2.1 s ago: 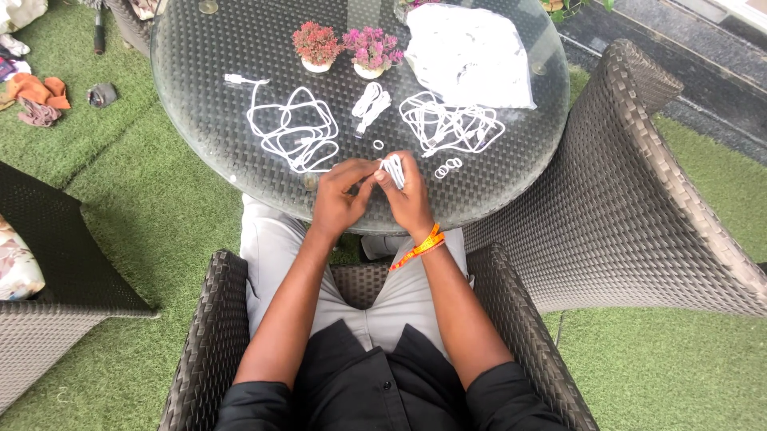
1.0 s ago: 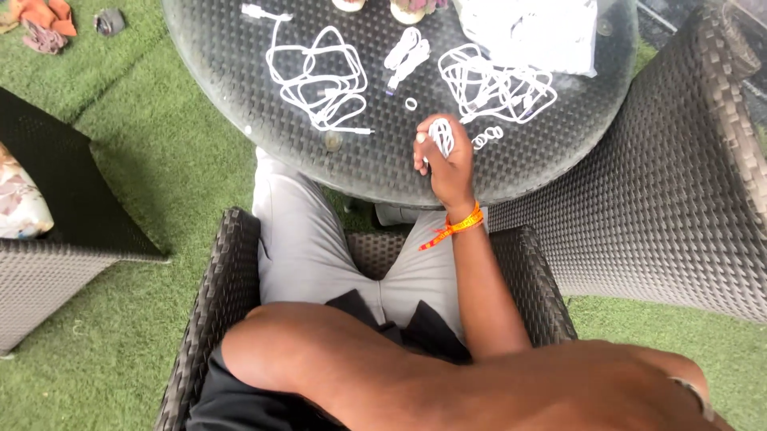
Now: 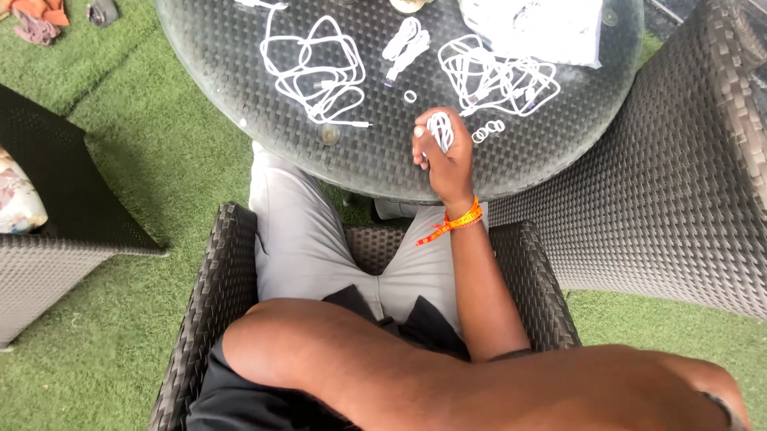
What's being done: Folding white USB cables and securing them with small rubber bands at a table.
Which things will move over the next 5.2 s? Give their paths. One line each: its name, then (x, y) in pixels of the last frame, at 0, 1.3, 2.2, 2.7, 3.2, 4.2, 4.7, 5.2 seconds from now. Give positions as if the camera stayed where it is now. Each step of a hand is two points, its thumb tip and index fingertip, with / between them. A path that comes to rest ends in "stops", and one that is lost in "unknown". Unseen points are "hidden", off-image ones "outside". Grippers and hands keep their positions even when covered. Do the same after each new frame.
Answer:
coiled white USB cable: (440, 131) (433, 139) (420, 154) (408, 135) (405, 134) (407, 137) (408, 127) (413, 125)
left hand: outside (431, 168)/(439, 116) (415, 157)/(433, 144) (386, 127)/(404, 115) (393, 129)/(406, 118) (390, 137)/(383, 127) (400, 139)/(410, 111) (426, 134)/(435, 115)
right hand: (418, 127)/(419, 124) (413, 143)/(427, 111) (408, 155)/(422, 100) (403, 152)/(412, 114) (415, 141)/(417, 129) (402, 144)/(403, 121) (425, 140)/(426, 127) (433, 135)/(427, 122)

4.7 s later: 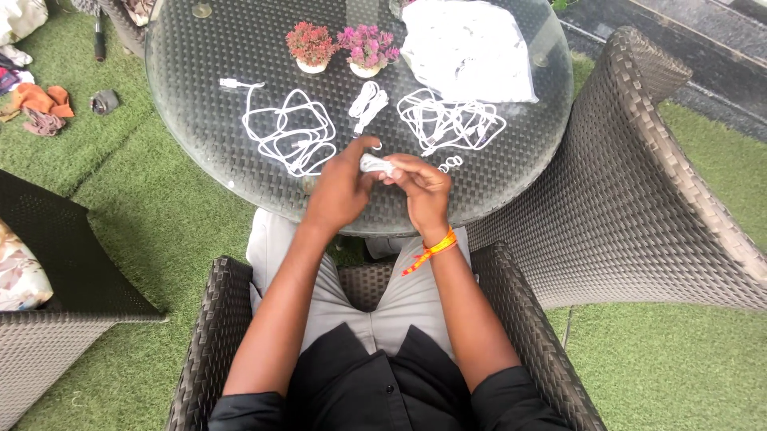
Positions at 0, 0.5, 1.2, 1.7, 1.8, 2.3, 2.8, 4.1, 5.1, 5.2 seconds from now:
coiled white USB cable: (376, 165) (382, 163) (345, 152) (367, 156) (362, 154) (354, 161) (358, 167) (345, 166) (363, 184) (363, 182)
small white rubber band: (458, 160) (458, 160) (458, 157) (457, 155) (460, 152) (374, 162) (382, 162) (368, 162) (381, 170) (381, 168)
left hand: (370, 176)/(376, 151) (393, 170)/(399, 152) (353, 154)/(361, 161) (368, 163)/(370, 165) (367, 159)/(368, 163) (375, 162)/(369, 156) (375, 166)/(376, 161) (371, 166)/(361, 159) (376, 182)/(362, 179) (376, 181)/(361, 178)
right hand: (394, 175)/(393, 163) (402, 169)/(396, 158) (431, 159)/(428, 159) (461, 161)/(462, 156) (460, 156)/(463, 152) (380, 169)/(376, 163) (388, 165)/(385, 160) (376, 167)/(369, 154) (384, 166)/(380, 155) (383, 170)/(378, 154)

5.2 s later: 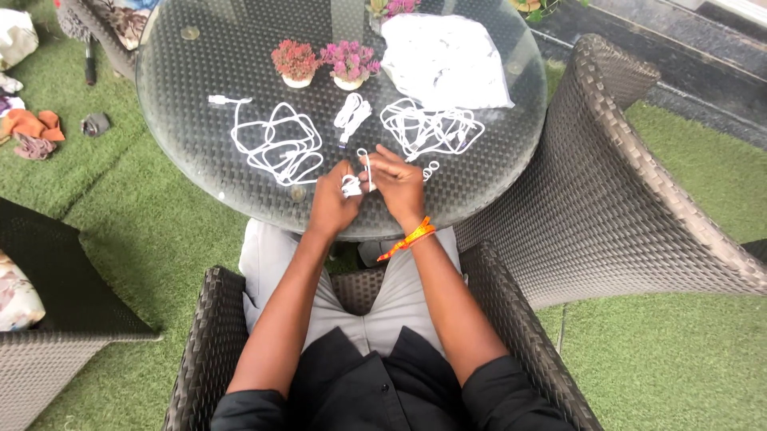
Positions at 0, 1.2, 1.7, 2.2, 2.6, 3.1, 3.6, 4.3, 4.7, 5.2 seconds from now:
coiled white USB cable: (351, 186) (321, 168) (341, 169) (363, 170) (365, 178) (364, 183) (371, 181) (375, 177) (376, 178) (380, 183)
small white rubber band: (368, 171) (367, 175) (377, 168) (373, 168) (368, 174) (358, 183) (369, 181) (379, 175) (381, 175) (383, 183)
left hand: (364, 185)/(349, 182) (357, 162)/(334, 169) (371, 171)/(348, 175) (361, 180)/(353, 169) (359, 184)/(360, 168) (357, 186)/(349, 163) (365, 188)/(355, 161) (371, 186)/(371, 169) (373, 189)/(372, 173) (375, 193)/(375, 177)
right hand: (370, 173)/(365, 159) (366, 185)/(363, 179) (366, 185)/(367, 159) (360, 185)/(365, 159) (362, 186)/(364, 164) (361, 190)/(360, 179) (364, 181)/(366, 176) (382, 172)/(382, 169) (384, 172)/(383, 168) (399, 180)/(384, 160)

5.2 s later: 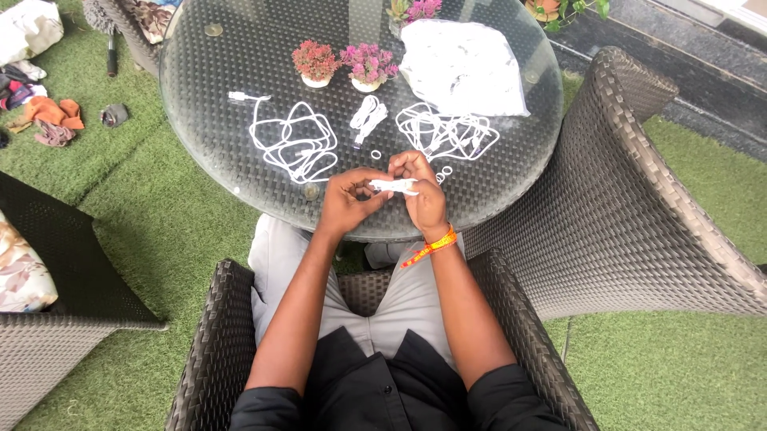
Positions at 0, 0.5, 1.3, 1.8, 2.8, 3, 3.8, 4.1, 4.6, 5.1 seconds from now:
coiled white USB cable: (393, 186) (385, 177) (378, 181) (342, 125) (344, 112) stops
small white rubber band: (397, 186) (388, 177) (380, 182) hidden hidden hidden hidden hidden hidden hidden
left hand: (388, 196)/(389, 180) (379, 186)/(378, 169) (372, 187)/(374, 174) (342, 138)/(329, 129) (326, 179)/(330, 171) (330, 162)/(331, 158) (344, 183)/(353, 173) (348, 190)/(354, 160) (361, 197)/(367, 158) (362, 199)/(353, 140)
right hand: (413, 183)/(399, 163) (397, 177)/(399, 166) (385, 184)/(382, 175) (413, 170)/(411, 159) (403, 170)/(398, 166) (401, 172)/(396, 168) (368, 192)/(372, 188) (367, 196)/(363, 170) (374, 189)/(372, 158) (381, 180)/(374, 171)

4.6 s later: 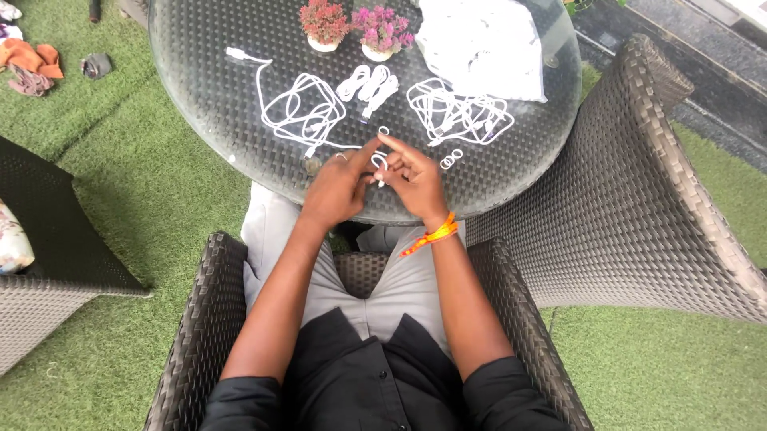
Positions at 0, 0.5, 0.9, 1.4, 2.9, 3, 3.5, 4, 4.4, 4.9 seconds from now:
white USB cable: (303, 113) (310, 109) (306, 110) (309, 113) (333, 134) (333, 131) (332, 131) (334, 131) (327, 132) (360, 143)
left hand: (368, 180)/(377, 139) (368, 182)/(364, 119) (371, 181)/(379, 132) (356, 162)/(365, 153) (380, 166)/(387, 161) (379, 165)/(385, 161) (372, 163)/(379, 159) (372, 166)/(378, 152) (362, 160)/(368, 143) (379, 160)/(379, 158)
right hand: (381, 172)/(382, 139) (389, 163)/(383, 153) (406, 157)/(396, 158) (452, 148)/(441, 156) (441, 140)/(426, 149) (447, 141)/(429, 151) (461, 140)/(440, 163) (375, 158)/(401, 140) (370, 162)/(378, 148) (437, 150)/(423, 139)

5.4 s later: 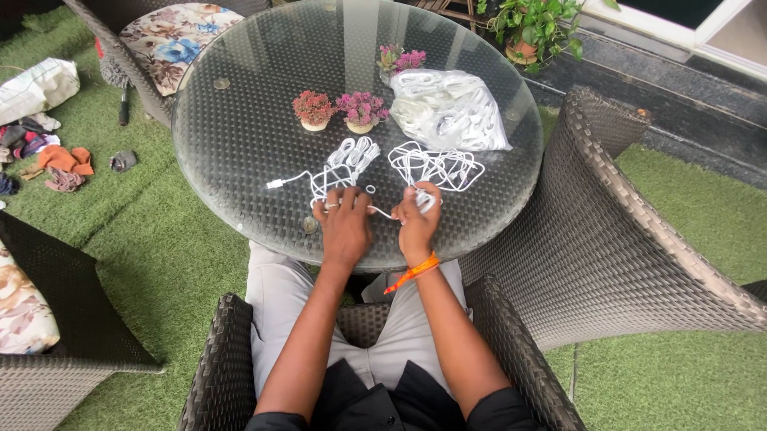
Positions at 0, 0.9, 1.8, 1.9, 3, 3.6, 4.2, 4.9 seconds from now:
white USB cable: (354, 193) (358, 201) (354, 202) (349, 202) (368, 206) (386, 204) (402, 212) (407, 219)
left hand: (370, 210)/(369, 206) (356, 207)/(361, 198) (350, 204)/(352, 189) (344, 204)/(348, 191) (353, 203)/(348, 196) (363, 210)/(359, 204) (383, 219)/(385, 202) (361, 203)/(362, 191)
right hand: (415, 190)/(420, 189) (370, 207)/(371, 210) (362, 209)/(370, 200) (357, 213)/(362, 208) (363, 206)/(369, 198) (376, 200)/(379, 206) (399, 196)/(390, 197) (431, 190)/(413, 202)

